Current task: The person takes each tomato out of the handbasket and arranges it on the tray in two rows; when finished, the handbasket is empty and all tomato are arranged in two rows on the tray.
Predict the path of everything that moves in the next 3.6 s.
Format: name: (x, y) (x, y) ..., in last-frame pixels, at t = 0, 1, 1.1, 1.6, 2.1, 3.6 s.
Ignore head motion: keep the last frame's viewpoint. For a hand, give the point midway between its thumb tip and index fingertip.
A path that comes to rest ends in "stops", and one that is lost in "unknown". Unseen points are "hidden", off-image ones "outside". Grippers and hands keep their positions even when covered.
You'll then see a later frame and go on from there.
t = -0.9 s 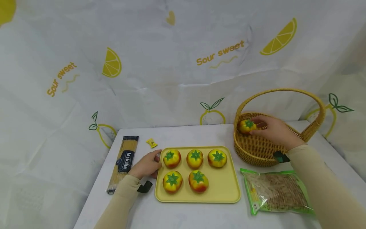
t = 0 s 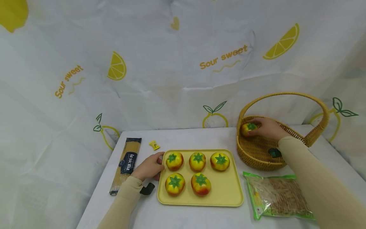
yellow-red tomato with green top: (249, 130) (255, 133) (255, 135) (240, 156) (227, 180) (226, 185)
right hand: (253, 128) (258, 131) (258, 134) (243, 157) (229, 181) (228, 187)

